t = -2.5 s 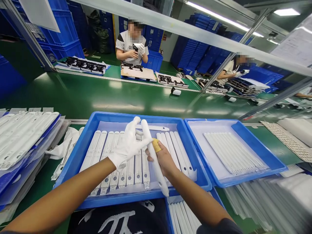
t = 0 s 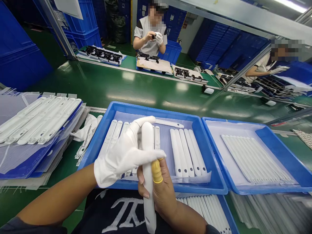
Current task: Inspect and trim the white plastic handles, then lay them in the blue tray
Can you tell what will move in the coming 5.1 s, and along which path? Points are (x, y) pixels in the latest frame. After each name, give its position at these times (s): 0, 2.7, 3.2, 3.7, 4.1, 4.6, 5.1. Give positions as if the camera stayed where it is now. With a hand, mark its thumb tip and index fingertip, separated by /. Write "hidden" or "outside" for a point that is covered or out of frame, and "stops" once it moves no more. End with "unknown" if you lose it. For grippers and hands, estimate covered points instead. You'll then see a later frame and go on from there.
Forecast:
white plastic handle: (149, 177) (137, 178) (137, 181) (140, 184) (140, 180) stops
metal trimming knife: (88, 134) hidden (106, 193) (100, 196) (109, 194) (102, 200) (102, 200)
right hand: (154, 158)/(144, 159) (131, 175)/(123, 149) (117, 198)/(124, 156) (157, 143)/(128, 167) (115, 195)/(124, 155) (112, 199)/(121, 157) (106, 220)/(119, 156)

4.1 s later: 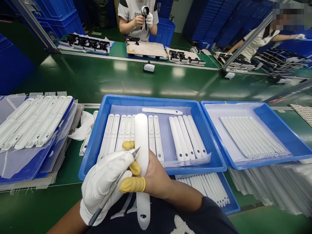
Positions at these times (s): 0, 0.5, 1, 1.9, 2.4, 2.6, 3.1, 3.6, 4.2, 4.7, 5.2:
metal trimming knife: (114, 187) (108, 192) (109, 192) (109, 191) (108, 190) (108, 191) (108, 191) (108, 190) (108, 187) (110, 182) (111, 178)
left hand: (124, 166)/(128, 153) (126, 176)/(130, 160) (123, 172)/(128, 157) (122, 173)/(126, 157) (122, 171)/(128, 157) (121, 172)/(128, 158) (120, 174)/(126, 159) (119, 173)/(123, 159) (118, 175)/(123, 158) unknown
right hand: (118, 188)/(124, 148) (117, 192)/(121, 151) (113, 212)/(120, 150) (115, 206)/(120, 151) (112, 208)/(120, 153) (113, 206)/(120, 152) (112, 210)/(122, 155) (113, 205)/(122, 154) (113, 204)/(121, 154) (113, 203)/(119, 139) (113, 198)/(117, 141)

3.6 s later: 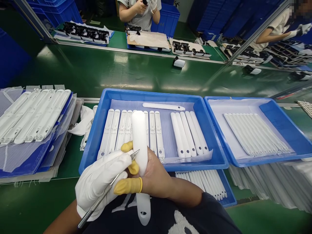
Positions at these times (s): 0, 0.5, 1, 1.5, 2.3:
metal trimming knife: (109, 189) (109, 186) (111, 181) (112, 176) (111, 178)
right hand: (114, 208)/(123, 152) (114, 206)/(122, 151) (114, 204)/(119, 136) (114, 199)/(117, 138) (112, 201)/(124, 152)

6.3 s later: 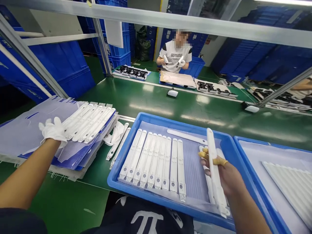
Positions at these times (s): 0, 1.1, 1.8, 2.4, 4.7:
white plastic handle: (215, 171) (188, 184) (196, 149) (197, 164) (184, 190)
right hand: (208, 158)/(202, 151) (211, 163)/(177, 157) (207, 125)/(193, 123) (214, 146)/(200, 139) (215, 164)/(186, 163)

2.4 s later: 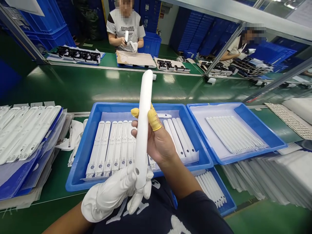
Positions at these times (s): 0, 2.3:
white plastic handle: (143, 129) (143, 155)
left hand: (134, 168)/(151, 182) (135, 200)/(144, 197)
right hand: (148, 107)/(141, 106) (155, 124)/(137, 132)

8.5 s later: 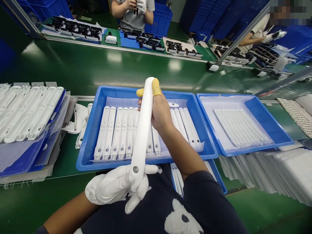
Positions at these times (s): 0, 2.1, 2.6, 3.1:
white plastic handle: (143, 132) (160, 140) (170, 140) (157, 142)
right hand: (158, 69)/(142, 86) (156, 135)/(146, 125) (192, 107)/(154, 111) (169, 101)/(146, 111)

